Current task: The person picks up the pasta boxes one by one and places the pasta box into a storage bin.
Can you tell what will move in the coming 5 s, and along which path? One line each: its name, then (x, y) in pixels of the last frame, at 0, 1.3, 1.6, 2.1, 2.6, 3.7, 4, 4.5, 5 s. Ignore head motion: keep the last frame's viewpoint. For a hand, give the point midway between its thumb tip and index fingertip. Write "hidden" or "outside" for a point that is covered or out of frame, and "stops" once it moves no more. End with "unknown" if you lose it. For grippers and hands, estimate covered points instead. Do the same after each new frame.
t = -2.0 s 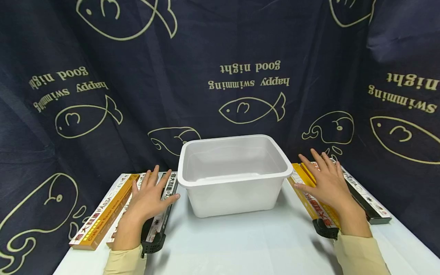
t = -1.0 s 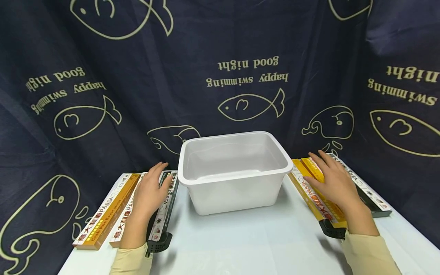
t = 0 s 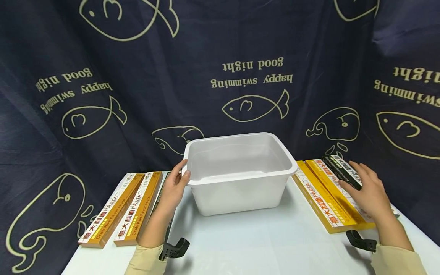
black pasta box: (353, 179) (353, 179) (353, 179) (357, 184) (359, 182) (367, 177) (369, 176) stops
right hand: (349, 171) (378, 193) (379, 198) (378, 203) (385, 200) (395, 184) (396, 180) stops

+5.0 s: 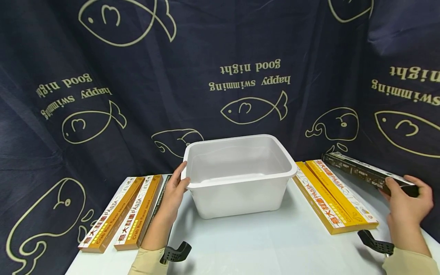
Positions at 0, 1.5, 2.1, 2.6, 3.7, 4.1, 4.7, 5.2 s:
black pasta box: (366, 173) (348, 147) (335, 140) (320, 138) (280, 150) (270, 155) (258, 162) (254, 165)
right hand: (398, 179) (393, 155) (384, 148) (374, 142) (327, 140) (313, 141) (295, 144) (279, 149)

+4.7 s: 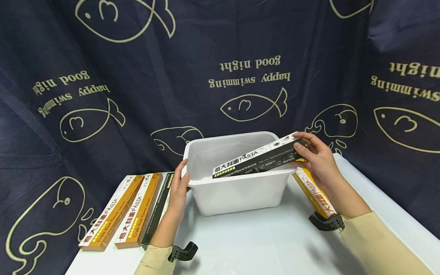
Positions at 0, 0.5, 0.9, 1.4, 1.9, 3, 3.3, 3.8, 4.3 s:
black pasta box: (258, 159) (254, 163) (254, 165) (249, 166) (251, 166) hidden hidden hidden hidden
right hand: (296, 141) (279, 146) (271, 149) (263, 155) (264, 158) (272, 156) (280, 156) (293, 159) (312, 167)

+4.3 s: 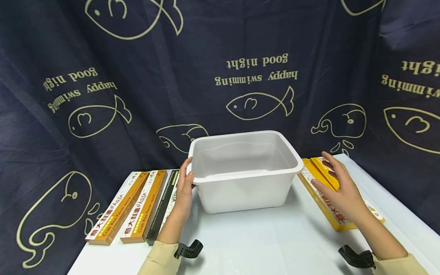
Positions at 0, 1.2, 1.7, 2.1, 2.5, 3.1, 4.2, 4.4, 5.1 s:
yellow pasta box: (331, 176) (331, 176) (331, 176) (331, 176) (331, 176) (344, 185) (345, 183) (346, 183) (352, 180)
right hand: (319, 167) (354, 187) (359, 195) (363, 202) (363, 204) (363, 206) (372, 208) (373, 210) (386, 199)

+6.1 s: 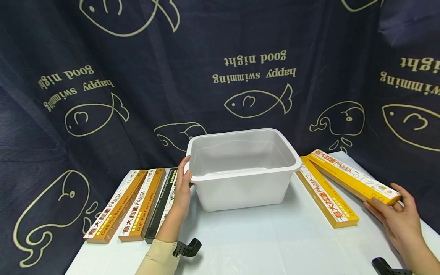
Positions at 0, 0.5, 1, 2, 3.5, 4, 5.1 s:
yellow pasta box: (351, 176) (350, 177) (352, 175) (350, 160) (327, 146) (315, 145) (296, 148)
right hand: (386, 192) (383, 192) (386, 186) (391, 173) (381, 155) (367, 150) (340, 144)

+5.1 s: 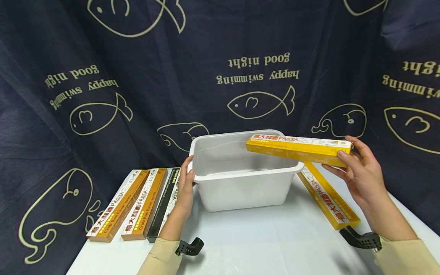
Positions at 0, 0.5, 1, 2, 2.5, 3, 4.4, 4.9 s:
yellow pasta box: (298, 149) (290, 148) (280, 149) (269, 154) (264, 156) (258, 157) (247, 159) (238, 169)
right hand: (343, 145) (331, 142) (316, 138) (292, 138) (284, 140) (277, 141) stops

